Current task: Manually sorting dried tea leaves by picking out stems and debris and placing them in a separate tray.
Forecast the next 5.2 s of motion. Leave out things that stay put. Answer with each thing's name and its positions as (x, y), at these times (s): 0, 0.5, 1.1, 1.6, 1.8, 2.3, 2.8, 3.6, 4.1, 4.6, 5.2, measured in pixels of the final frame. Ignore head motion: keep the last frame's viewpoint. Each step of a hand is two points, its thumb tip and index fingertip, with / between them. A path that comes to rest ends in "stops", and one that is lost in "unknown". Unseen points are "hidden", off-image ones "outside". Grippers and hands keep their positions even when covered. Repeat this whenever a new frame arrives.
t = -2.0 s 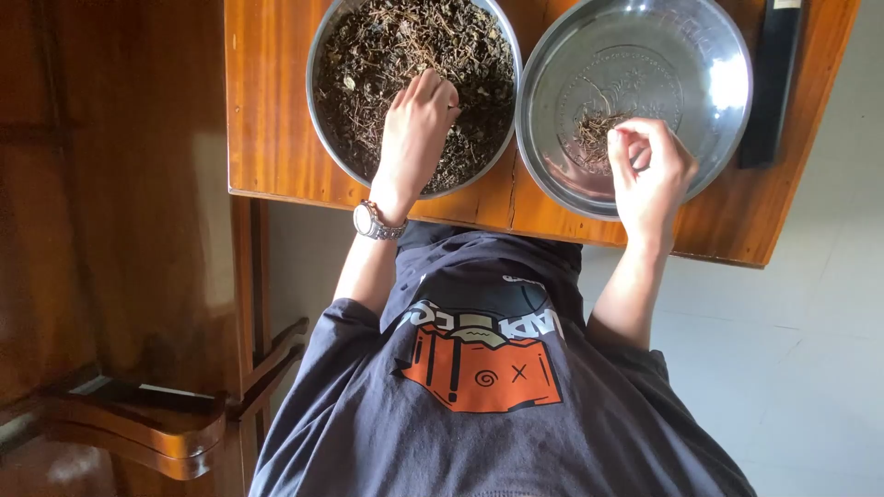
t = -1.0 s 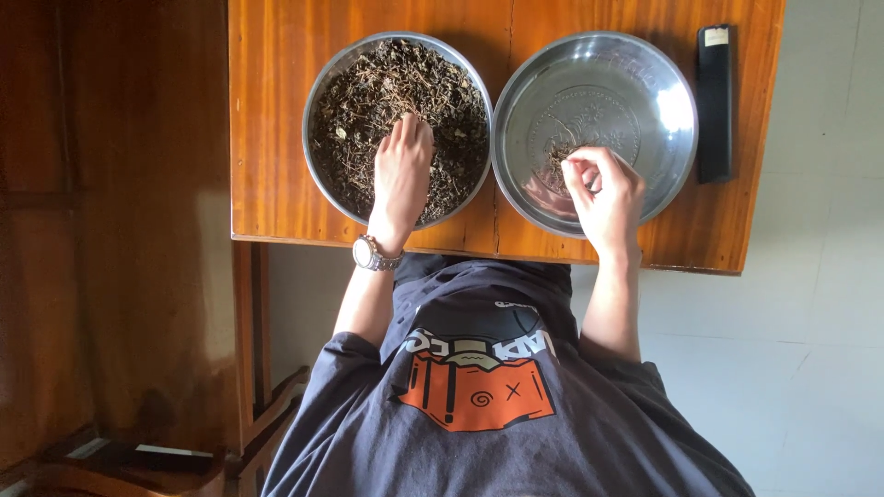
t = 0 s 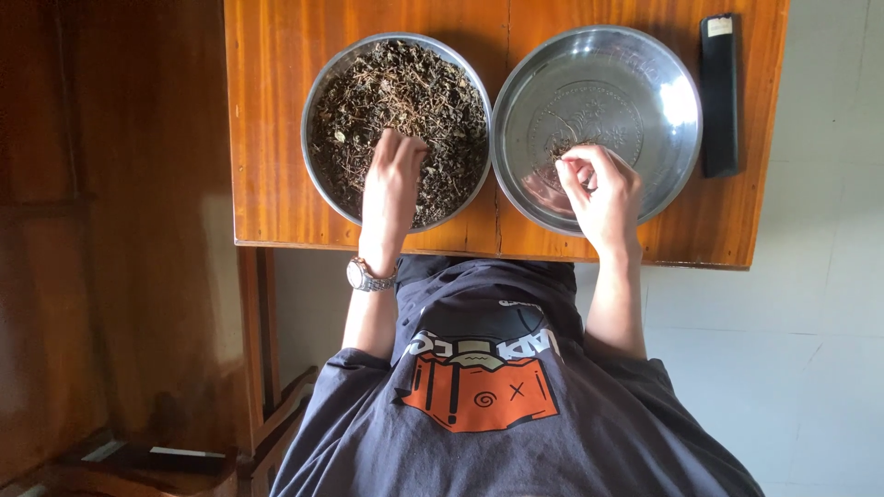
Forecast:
small dried tea stem: (421, 148) (501, 180) (535, 172) hidden hidden hidden hidden hidden hidden hidden hidden
thin dried tea sprig: hidden hidden hidden hidden hidden hidden hidden (447, 160) (477, 169) (477, 169) (488, 174)
pale bent tea stem: hidden hidden hidden hidden hidden hidden hidden hidden hidden (525, 152) (587, 69)
left hand: (418, 150)/(422, 151) (506, 188)/(497, 188) (474, 160)/(473, 162) (424, 165)/(422, 137) (410, 144)/(404, 134) (394, 111)/(384, 93) (374, 108)/(381, 103) (438, 162)/(440, 161) (469, 174)/(470, 172) (471, 173)/(470, 171) (480, 178)/(479, 175)
right hand: (560, 161)/(566, 159) (506, 184)/(510, 183) (544, 168)/(545, 169) (594, 148)/(597, 139) (583, 149)/(584, 143) (577, 152)/(578, 150) (576, 154)/(578, 150) (492, 167)/(495, 141) (480, 169)/(480, 160) (531, 154)/(532, 150) (498, 176)/(505, 162)

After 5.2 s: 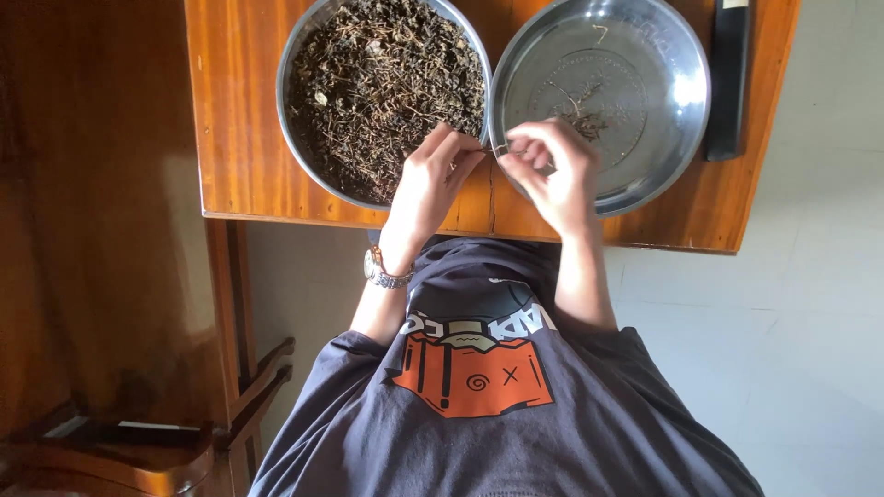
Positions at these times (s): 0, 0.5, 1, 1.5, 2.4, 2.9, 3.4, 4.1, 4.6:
thin dried tea sprig: (490, 149) (499, 146) (490, 151) (497, 159) (560, 132) hidden hidden hidden hidden
small dried tea stem: hidden hidden hidden hidden hidden hidden hidden (411, 126) (455, 170)
left hand: (481, 153)/(480, 149) (486, 155)/(485, 152) (485, 158)/(484, 156) (496, 166)/(491, 161) (432, 130)/(433, 128) (408, 123)/(409, 115) (409, 114)/(405, 118) (414, 125)/(406, 123) (453, 168)/(443, 169)
right hand: (501, 151)/(510, 137) (516, 141)/(517, 139) (594, 122)/(608, 124) (492, 164)/(504, 164) (572, 128)/(569, 129) (581, 129)/(585, 139) (600, 135)/(605, 132) (616, 185)/(619, 180) (482, 174)/(487, 171)

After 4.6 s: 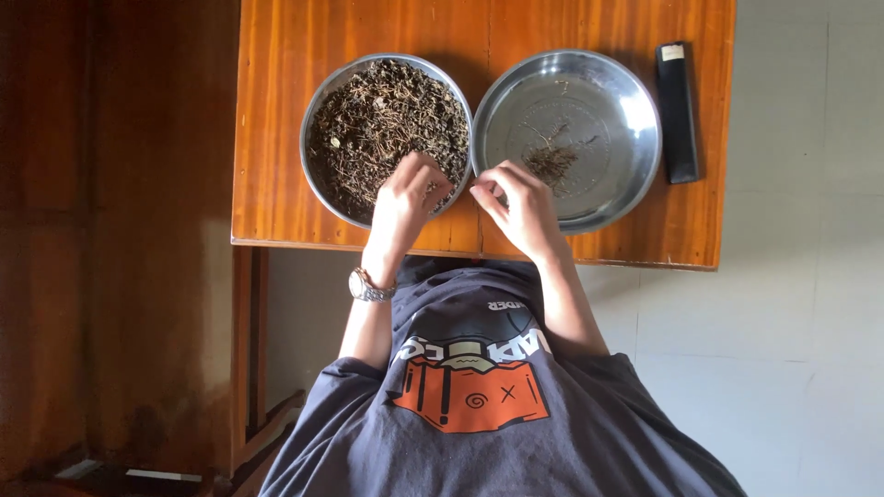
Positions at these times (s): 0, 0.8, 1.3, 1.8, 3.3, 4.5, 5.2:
small dried tea stem: (453, 188) (456, 173) (455, 165) hidden hidden hidden hidden
small dried tea stem: hidden hidden hidden hidden hidden (379, 133) (421, 137)
left hand: (451, 186)/(442, 186) (449, 173)/(443, 177) (440, 168)/(443, 157) (429, 165)/(431, 160) (365, 161)/(363, 162) (372, 131)/(372, 122) (411, 141)/(420, 135)
right hand: (474, 189)/(480, 187) (463, 174)/(466, 173) (466, 166)/(467, 167) (478, 171)/(484, 153) (552, 151)/(552, 140) (543, 150)/(542, 145) (484, 177)/(483, 167)

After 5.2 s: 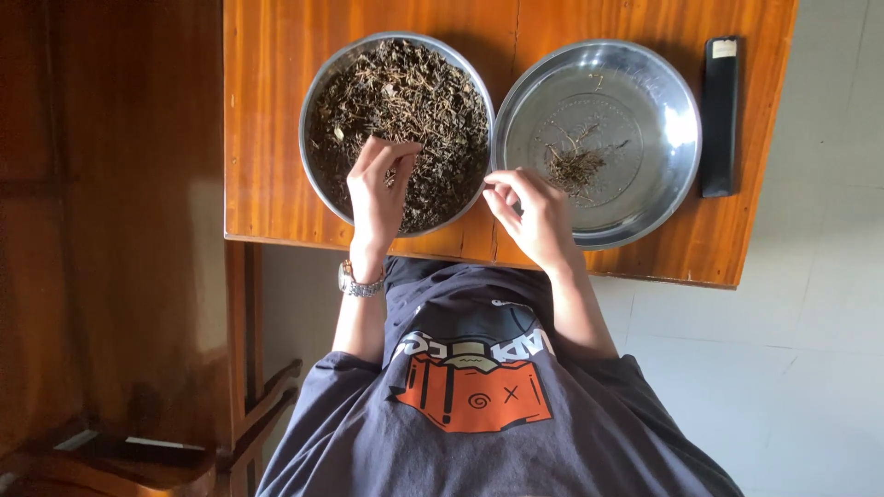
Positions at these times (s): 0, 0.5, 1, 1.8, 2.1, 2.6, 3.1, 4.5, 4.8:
small dried tea stem: (420, 148) (551, 158) (576, 164) hidden hidden hidden hidden hidden hidden
left hand: (408, 151)/(418, 146) (534, 167)/(550, 161) (565, 173)/(573, 166) (509, 165)/(508, 170) (369, 131)/(367, 133) (368, 145)/(363, 140) (365, 139)/(366, 140) (545, 194)/(555, 184) (554, 187)/(563, 178)
right hand: (490, 192)/(489, 181) (545, 173)/(538, 167) (582, 162)/(582, 161) (585, 161)/(584, 167) (579, 161)/(573, 165) (572, 163)/(569, 164) (572, 161)/(569, 166) (582, 170)/(583, 179) (571, 177)/(572, 181)

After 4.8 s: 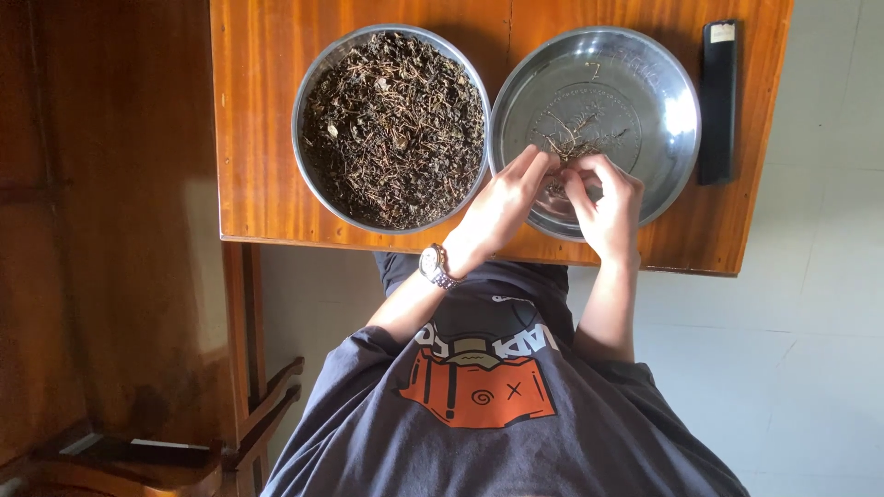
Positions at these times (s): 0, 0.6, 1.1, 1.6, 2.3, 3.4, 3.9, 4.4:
small dried tea stem: hidden hidden hidden hidden (403, 144) (477, 168) (516, 179) (565, 165)
left hand: (549, 179)/(558, 170) (469, 151)/(472, 141) (388, 155)/(385, 146) (394, 150)/(388, 154) (402, 146)/(392, 150) (468, 176)/(464, 162) (512, 180)/(508, 172) (542, 176)/(548, 159)
right hand: (566, 169)/(567, 172) (576, 158)/(574, 160) (567, 160)/(566, 159) (564, 163)/(564, 161) (562, 163)/(561, 161) (486, 183)/(485, 167) (514, 183)/(516, 182) (570, 164)/(570, 164)

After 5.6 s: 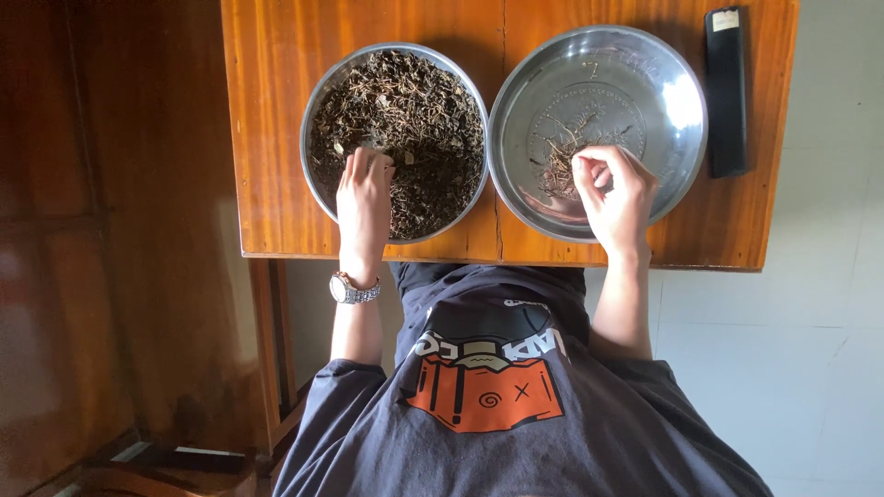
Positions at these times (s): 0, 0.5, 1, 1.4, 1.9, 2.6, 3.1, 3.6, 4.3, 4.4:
small dried tea stem: hidden hidden hidden hidden hidden hidden (391, 136) (451, 164) (520, 178) (519, 178)
left hand: (391, 167)/(389, 168) (388, 158)/(383, 153) (383, 159)/(389, 154) (369, 146)/(374, 141) (359, 127)/(370, 114) (375, 123)/(382, 104) (383, 142)/(388, 141) (443, 171)/(452, 168) (509, 184)/(515, 183) (510, 186)/(516, 184)
right hand: (579, 158)/(579, 156) (577, 161)/(577, 157) (578, 163)/(577, 162) (579, 159)/(579, 159) (575, 160)/(573, 160) (574, 160)/(575, 160) (560, 166)/(560, 164) (504, 184)/(505, 178) (516, 182)/(519, 180) (519, 179)/(520, 175)

